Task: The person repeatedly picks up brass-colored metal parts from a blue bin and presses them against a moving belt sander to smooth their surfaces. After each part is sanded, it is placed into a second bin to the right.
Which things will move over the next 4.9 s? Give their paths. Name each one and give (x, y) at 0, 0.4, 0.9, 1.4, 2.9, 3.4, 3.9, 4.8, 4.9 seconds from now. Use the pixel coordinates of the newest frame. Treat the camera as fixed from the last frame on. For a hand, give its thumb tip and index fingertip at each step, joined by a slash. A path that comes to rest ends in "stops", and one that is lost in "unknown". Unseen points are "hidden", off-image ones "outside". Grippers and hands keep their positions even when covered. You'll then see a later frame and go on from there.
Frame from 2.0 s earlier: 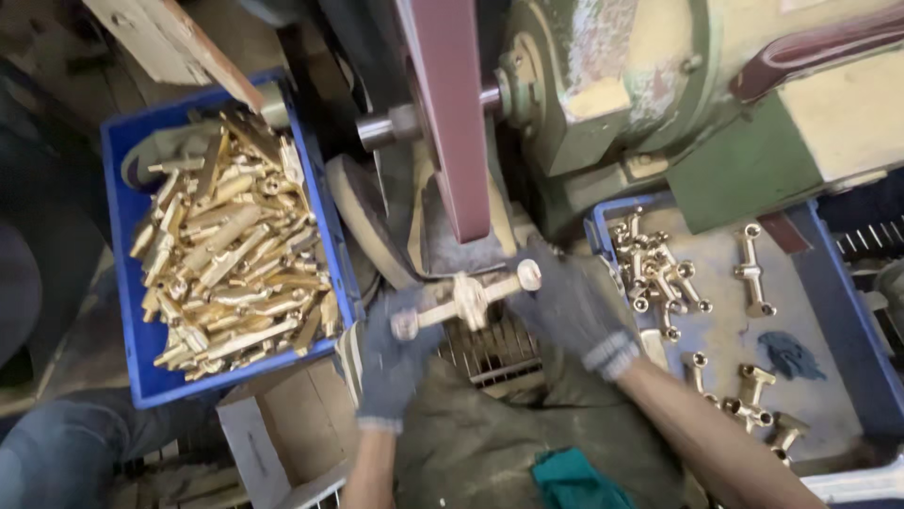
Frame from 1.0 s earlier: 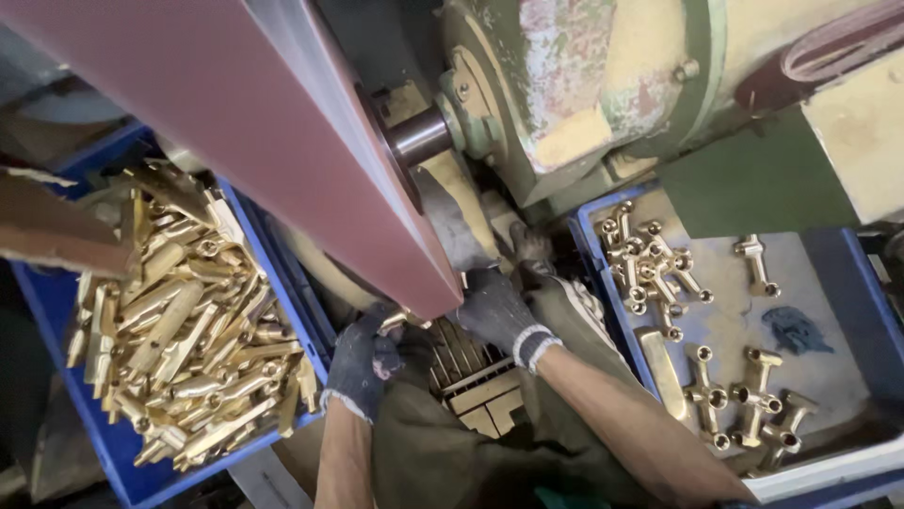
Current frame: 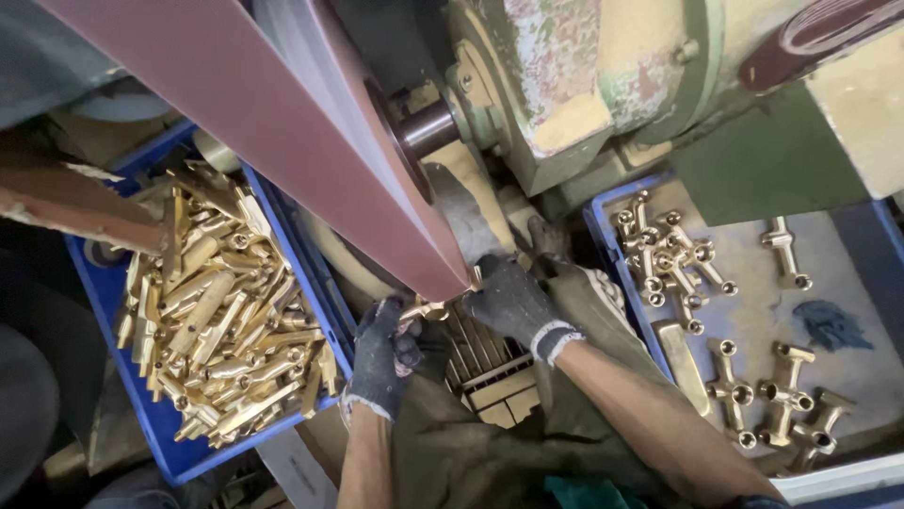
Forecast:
brass cross-shaped faucet fitting: (432, 307) (507, 397) outside (507, 326) (490, 405) (434, 303) (426, 305) (433, 307) (437, 313)
small pink cloth pad: (405, 351) (451, 441) outside (424, 337) (429, 415) (382, 309) (394, 343) (401, 348) (404, 360)
left hand: (392, 303)/(402, 300) (472, 462)/(444, 417) outside/(447, 502) (427, 346)/(430, 323) (449, 423)/(431, 389) (391, 303)/(396, 307) (391, 296)/(397, 302) (385, 304)/(393, 303) (394, 304)/(407, 304)
right hand: (469, 294)/(483, 275) (541, 404)/(513, 375) outside (539, 332)/(547, 297) (533, 408)/(527, 344) (470, 289)/(485, 268) (457, 290)/(472, 285) (476, 295)/(482, 274) (473, 297)/(484, 281)

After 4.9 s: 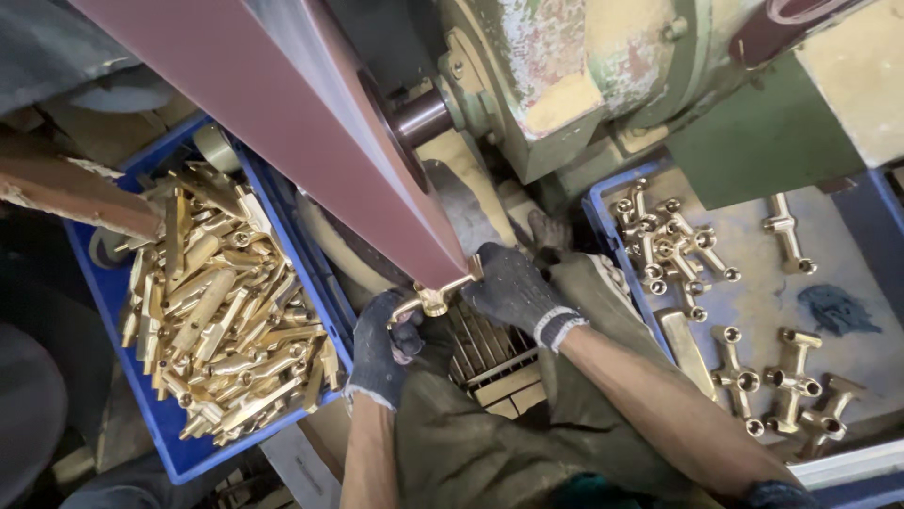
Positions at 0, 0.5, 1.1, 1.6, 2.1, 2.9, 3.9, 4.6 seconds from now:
brass cross-shaped faucet fitting: (432, 298) (430, 294) (430, 286) (519, 376) (518, 333) (476, 250) (476, 247) (426, 286)
small pink cloth pad: (401, 348) (397, 343) (397, 332) (418, 421) (423, 354) (437, 294) (429, 283) (373, 303)
left hand: (389, 291)/(402, 291) (395, 289)/(403, 292) (387, 286)/(395, 285) (403, 430)/(417, 394) (415, 361)/(425, 335) (414, 270)/(421, 267) (411, 262)/(429, 258) (390, 306)/(383, 292)
right hand: (469, 281)/(479, 264) (469, 279)/(484, 267) (466, 270)/(477, 251) (570, 367)/(576, 354) (565, 334)/(566, 290) (493, 221)/(500, 237) (495, 216)/(501, 226) (469, 275)/(478, 248)

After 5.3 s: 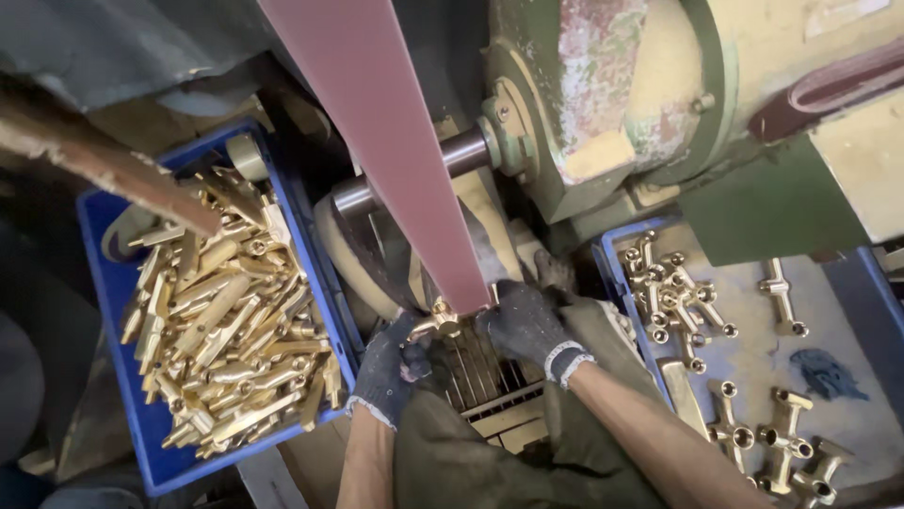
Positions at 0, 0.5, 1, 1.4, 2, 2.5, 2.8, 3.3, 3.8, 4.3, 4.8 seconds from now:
brass cross-shaped faucet fitting: (445, 320) (441, 316) (476, 355) (737, 312) (702, 263) hidden hidden hidden hidden hidden hidden
brass cross-shaped faucet fitting: (784, 441) (784, 441) (784, 441) (784, 441) (803, 426) (821, 411) (680, 415) (568, 393) (499, 287) (507, 305) (500, 291)
small pink cloth pad: (410, 368) (394, 319) (417, 363) (509, 400) (468, 377) (504, 387) (523, 409) (479, 411) (433, 300) (441, 318) (459, 322)
left hand: (409, 316)/(412, 317) (408, 324)/(401, 310) (436, 373)/(437, 356) (521, 409)/(496, 363) (483, 378)/(474, 356) (493, 376)/(506, 388) (532, 417)/(533, 403) (480, 419)/(476, 384) (432, 300)/(442, 292) (440, 317)/(445, 305) (441, 301)/(446, 299)
right hand: (476, 307)/(490, 303) (489, 303)/(498, 282) (534, 362)/(533, 355) (760, 341)/(765, 335) (759, 323)/(782, 300) (813, 407)/(867, 377) (743, 432)/(763, 414) (617, 403)/(630, 358) (522, 283)/(527, 264) (535, 301)/(545, 276) (527, 269)/(533, 267)

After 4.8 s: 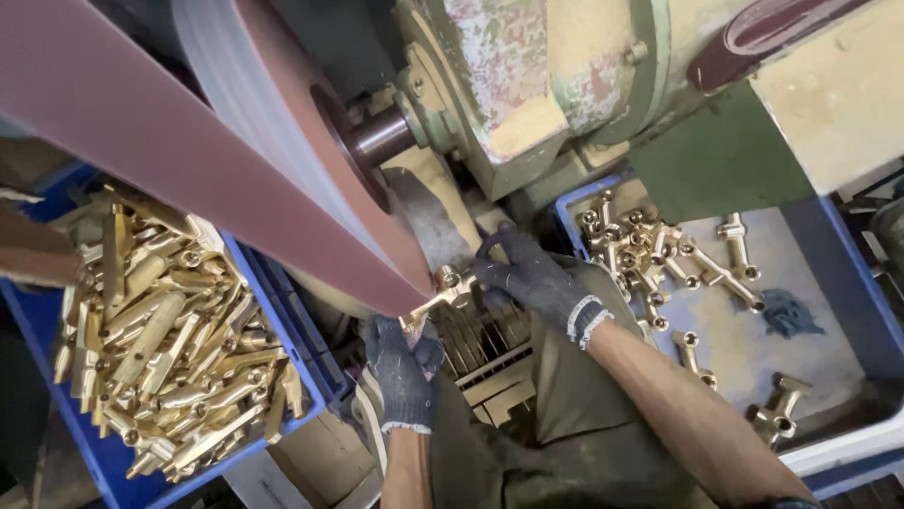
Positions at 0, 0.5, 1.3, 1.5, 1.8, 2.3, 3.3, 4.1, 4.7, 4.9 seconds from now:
brass cross-shaped faucet fitting: (455, 290) (454, 299) (458, 294) (464, 389) (427, 365) (405, 311) (409, 317) (405, 313) (489, 413) (519, 406)
small pink cloth pad: (412, 331) (405, 332) (412, 339) (404, 403) (369, 407) (347, 332) (383, 371) (356, 325) (433, 457) (411, 497)
left hand: (390, 312)/(396, 308) (387, 321)/(399, 309) (392, 324)/(409, 320) (427, 410)/(403, 376) (399, 410)/(380, 387) (363, 326)/(366, 323) (373, 317)/(381, 322) (365, 321)/(364, 313) (401, 441)/(428, 421) (405, 491)/(395, 460)
right hand: (475, 268)/(483, 264) (477, 278)/(480, 264) (484, 274)/(487, 274) (497, 394)/(484, 336) (469, 349)/(472, 310) (449, 303)/(456, 273) (430, 301)/(446, 297) (446, 301)/(452, 277) (541, 421)/(533, 391) (572, 395)/(567, 373)

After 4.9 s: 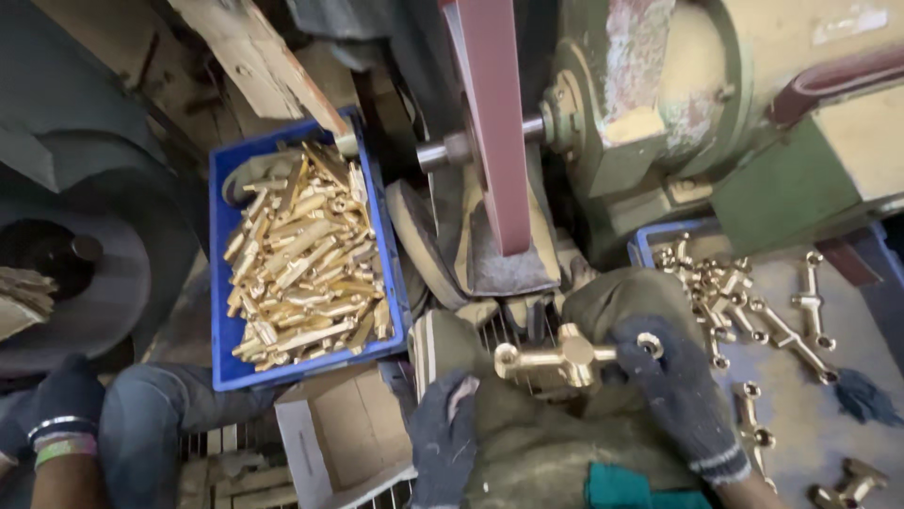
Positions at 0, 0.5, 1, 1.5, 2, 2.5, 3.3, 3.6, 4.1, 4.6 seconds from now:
brass cross-shaped faucet fitting: (573, 353) (553, 290) (539, 268) (539, 279) (546, 262) (542, 285) (495, 279) (490, 281) (489, 292) (494, 267)
small pink cloth pad: (462, 394) (482, 292) (498, 292) (499, 304) (482, 264) (478, 294) (451, 277) (454, 282) (447, 323) (452, 270)
left hand: (460, 384)/(456, 364) (483, 301)/(482, 289) (486, 274)/(484, 265) (487, 283)/(495, 281) (487, 261)/(490, 257) (485, 300)/(482, 289) (462, 271)/(453, 265) (455, 268)/(459, 269) (460, 280)/(466, 287) (464, 277)/(449, 256)
right hand: (626, 349)/(625, 335) (590, 299)/(603, 263) (567, 254)/(575, 244) (560, 259)/(563, 268) (569, 254)/(581, 237) (575, 281)/(576, 258) (536, 271)/(546, 260) (530, 274)/(537, 267) (522, 282)/(523, 278) (536, 264)/(550, 241)

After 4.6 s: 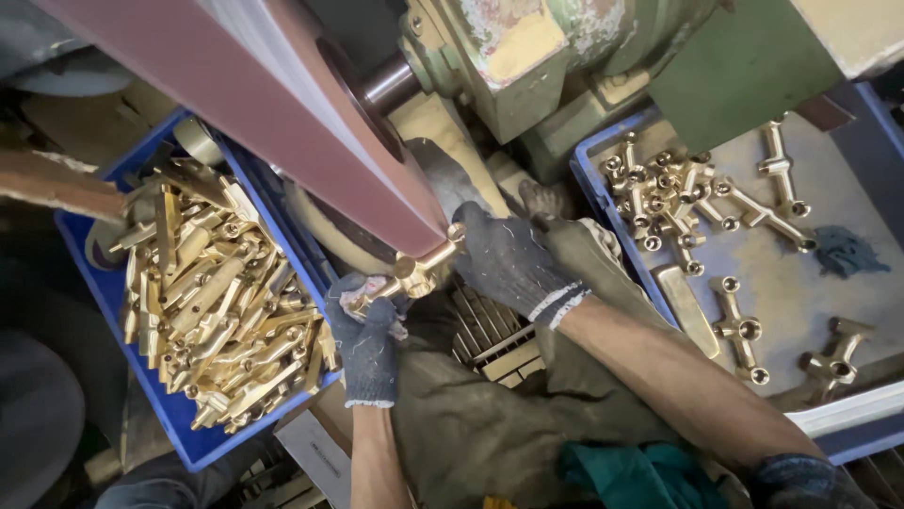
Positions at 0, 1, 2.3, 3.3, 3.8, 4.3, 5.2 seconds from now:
brass cross-shaped faucet fitting: (411, 276) (532, 450) (468, 246) (466, 259) (436, 326) (412, 287) (411, 284)
small pink cloth pad: (366, 294) (434, 441) (433, 282) (426, 301) (376, 363) (391, 327) (373, 301)
left hand: (383, 298)/(357, 278) (435, 450)/(433, 428) (411, 265)/(420, 259) (399, 284)/(417, 281) (405, 357)/(384, 338) (374, 290)/(379, 291) (382, 302)/(368, 285)
right hand: (458, 256)/(465, 223) (545, 435)/(507, 438) (484, 215)/(496, 228) (488, 231)/(499, 246) (477, 300)/(485, 267) (456, 273)/(464, 250) (455, 263)/(463, 229)

